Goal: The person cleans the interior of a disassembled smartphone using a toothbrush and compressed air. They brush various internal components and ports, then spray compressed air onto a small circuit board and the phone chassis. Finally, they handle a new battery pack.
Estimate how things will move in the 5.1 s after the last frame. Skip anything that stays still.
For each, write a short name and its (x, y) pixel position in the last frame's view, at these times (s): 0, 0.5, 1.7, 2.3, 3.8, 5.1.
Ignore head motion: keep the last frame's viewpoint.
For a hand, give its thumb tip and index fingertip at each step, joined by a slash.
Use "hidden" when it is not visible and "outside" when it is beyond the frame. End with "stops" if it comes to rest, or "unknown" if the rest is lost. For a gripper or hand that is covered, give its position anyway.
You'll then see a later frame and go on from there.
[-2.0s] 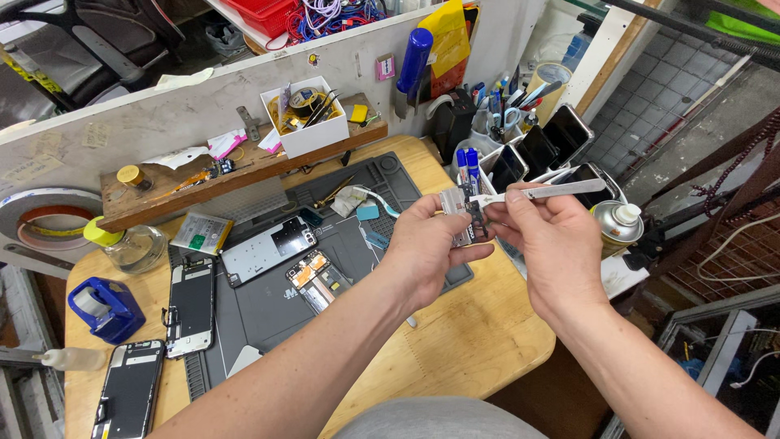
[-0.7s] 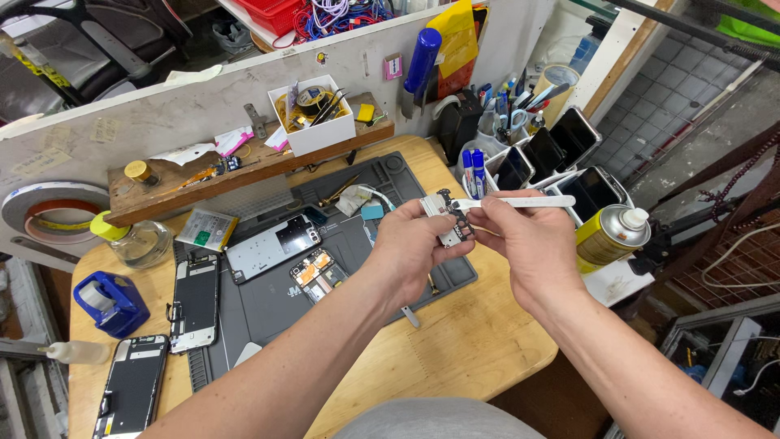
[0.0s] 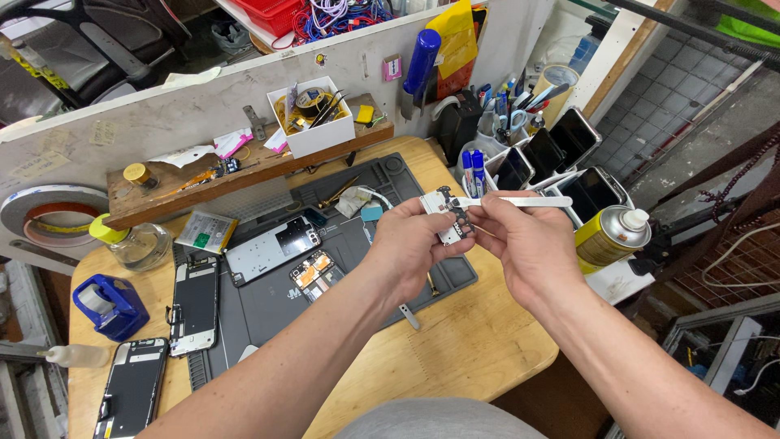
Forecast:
small circuit board with silver shields: (446, 216) (432, 224) (350, 274) (318, 289) (245, 308) (245, 308)
flat metal scalpel tool: (519, 202) (499, 210) (422, 217) (338, 242) (309, 232) (348, 232)
left hand: (452, 215)/(455, 207) (434, 213)/(442, 215) (348, 260)/(351, 258) (321, 276)/(328, 271) (286, 266)/(291, 259) (308, 257)/(309, 258)
right hand: (491, 199)/(488, 195) (477, 207)/(473, 206) (403, 228)/(396, 223) (332, 270)/(322, 264) (320, 244)/(323, 240) (331, 268)/(313, 260)

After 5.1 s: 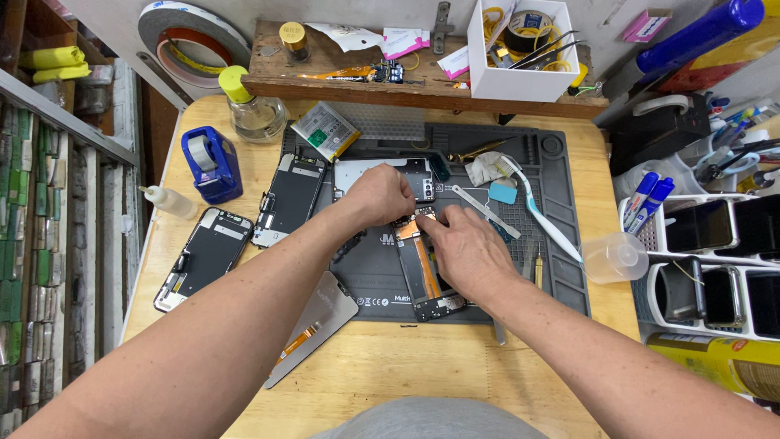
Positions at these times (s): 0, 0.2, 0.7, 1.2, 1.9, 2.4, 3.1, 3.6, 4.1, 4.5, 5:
black phone chassis with orange flex cable: (427, 266) (427, 266) (427, 266) (427, 266) (430, 271) (444, 250) (463, 245) (478, 258) (483, 255) (450, 237) (404, 228)
white and teal toothbrush: (537, 212) (537, 212) (537, 212) (537, 212) (537, 212) (537, 212) (537, 212) (537, 212) (537, 212) (537, 212) (533, 196)
left hand: (409, 206)/(407, 207) (409, 208)/(406, 207) (393, 198)/(412, 198) (353, 218)/(348, 202) (397, 262)/(396, 270) (420, 233)/(435, 233) (425, 249)/(432, 247) (421, 236)/(431, 239) (427, 223)/(437, 238) (382, 193)/(458, 225) (339, 174)/(405, 212)
right hand: (439, 239)/(421, 219) (439, 242)/(420, 217) (444, 243)/(424, 217) (440, 241)/(421, 213) (464, 264)/(461, 258) (472, 265)/(456, 256) (492, 253)/(482, 250) (508, 228)/(499, 227) (512, 228)/(503, 226) (478, 252)/(465, 236) (518, 203)/(526, 183)

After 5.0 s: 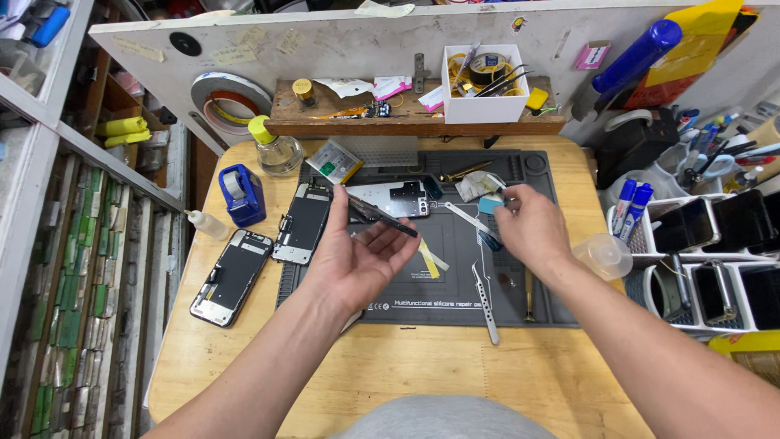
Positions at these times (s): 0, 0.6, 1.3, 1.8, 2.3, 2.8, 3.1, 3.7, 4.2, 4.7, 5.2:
black phone chassis with orange flex cable: (379, 215) (383, 200) (374, 200) (377, 197) (371, 195) (382, 192) (379, 191) (426, 144) (424, 184) (433, 186) (446, 214)
white and teal toothbrush: (506, 198) (471, 173) (422, 202) (465, 185) (443, 202) (474, 200) (498, 195) (544, 178) (525, 247) (523, 243) (521, 239)
left hand: (335, 184)/(394, 216) (349, 189)/(390, 179) (351, 185)/(393, 174) (347, 176)/(389, 169) (336, 176)/(382, 178) (351, 163)/(403, 184) (348, 161)/(404, 184) (412, 205)/(368, 131) (443, 236)/(386, 183) (449, 233)/(395, 179) (423, 197)/(424, 212)
right hand: (498, 207)/(506, 191) (470, 203)/(468, 164) (430, 225)/(407, 177) (468, 206)/(447, 157) (445, 220)/(425, 177) (474, 216)/(464, 173) (496, 213)/(490, 171) (532, 187)/(532, 177) (497, 175)/(492, 183) (459, 185)/(467, 179) (476, 191)/(485, 173)

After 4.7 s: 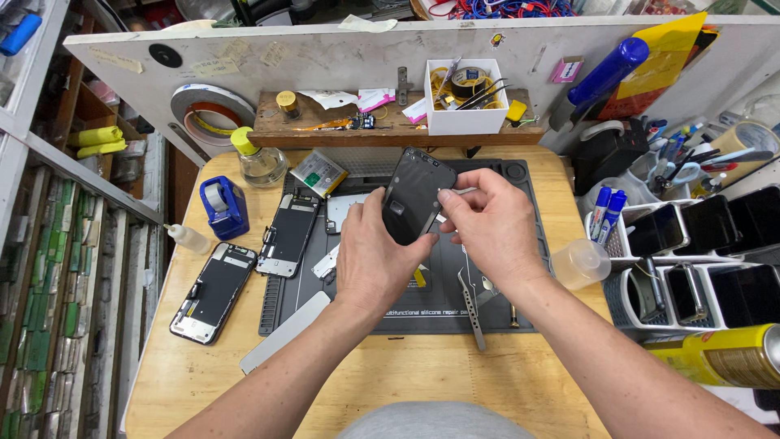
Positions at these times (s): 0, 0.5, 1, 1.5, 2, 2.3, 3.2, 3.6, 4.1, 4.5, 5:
black phone chassis with orange flex cable: (416, 195) (432, 224) (422, 218) (423, 256) (425, 261) (428, 252) (424, 285) stops
white and teal toothbrush: (501, 248) (496, 242) (491, 235) stops
white battery pack with yellow edges: (319, 172) (319, 172) (319, 172) (319, 172) (319, 172) (324, 161) (331, 166) (352, 189) (369, 253) (407, 277) (412, 252)
left hand: (432, 240)/(378, 188) (406, 205)/(407, 219) (403, 229)/(407, 232) (399, 273)/(404, 269) (375, 250)/(366, 251) (337, 211)/(333, 184) (316, 169)/(307, 173) (376, 231)/(373, 233) (397, 251)/(402, 251) (411, 275)/(411, 285) (417, 263)/(422, 258)
right hand: (441, 193)/(449, 187) (457, 199)/(466, 180) (445, 229)/(446, 220) (444, 278)/(444, 271) (446, 286)/(449, 281) (447, 286)/(452, 281) (432, 251)/(433, 257) (401, 222)/(399, 230) (423, 250)/(410, 249) (429, 282)/(432, 285) (440, 251)/(438, 262)

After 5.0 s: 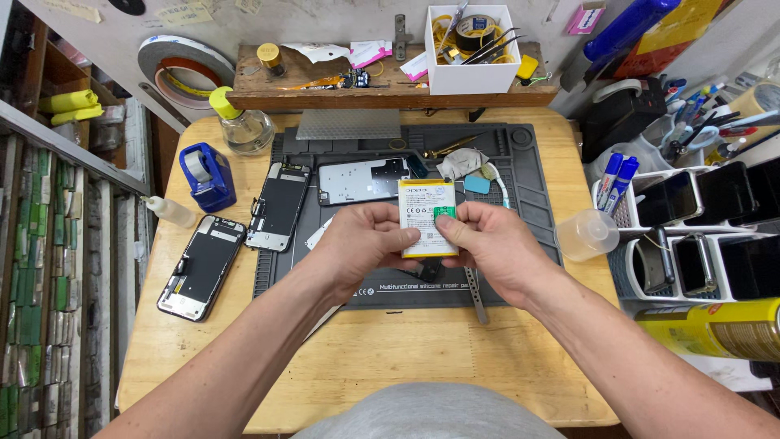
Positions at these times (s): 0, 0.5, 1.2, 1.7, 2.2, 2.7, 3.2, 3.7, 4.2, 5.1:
white battery pack with yellow edges: (428, 218) (423, 213) (445, 178) (441, 188) (439, 206) (434, 214) (462, 179) (311, 1) outside (344, 108)
left hand: (418, 231)/(422, 226) (410, 194)/(418, 198) (421, 168)/(421, 171) (408, 173)/(430, 173) (413, 189)/(424, 188) (415, 180)/(427, 188) (427, 167)/(433, 175) (318, 44)/(322, 43) outside (334, 108)/(361, 120)
right hand: (442, 218)/(439, 230) (434, 211)/(424, 212) (453, 177)/(460, 182) (455, 187)/(464, 153) (450, 200)/(452, 198) (445, 208)/(441, 200) (466, 183)/(458, 175) (351, 42)/(367, 30) outside (386, 136)/(382, 101)

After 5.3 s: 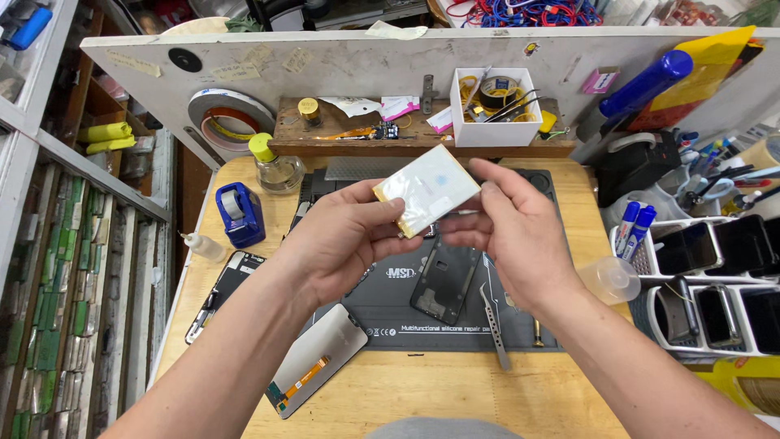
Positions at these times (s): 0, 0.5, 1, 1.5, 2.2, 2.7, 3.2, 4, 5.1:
white battery pack with yellow edges: (427, 190) (455, 212) (456, 231) (449, 244) (427, 227) (403, 284) (428, 300) (433, 290) (476, 245)
left hand: (398, 198)/(412, 187) (446, 236)/(433, 201) (448, 255)/(439, 215) (448, 256)/(437, 244) (404, 232)/(411, 229) (384, 289)/(388, 288) (416, 308)/(419, 307) (424, 296)/(423, 302) (429, 303)/(415, 278)
right hand: (486, 185)/(468, 165) (458, 236)/(484, 186) (481, 231)/(478, 217) (486, 234)/(470, 235) (467, 250)/(450, 243) (421, 290)/(416, 299) (445, 302)/(440, 299) (445, 282)/(441, 293) (484, 246)/(493, 241)

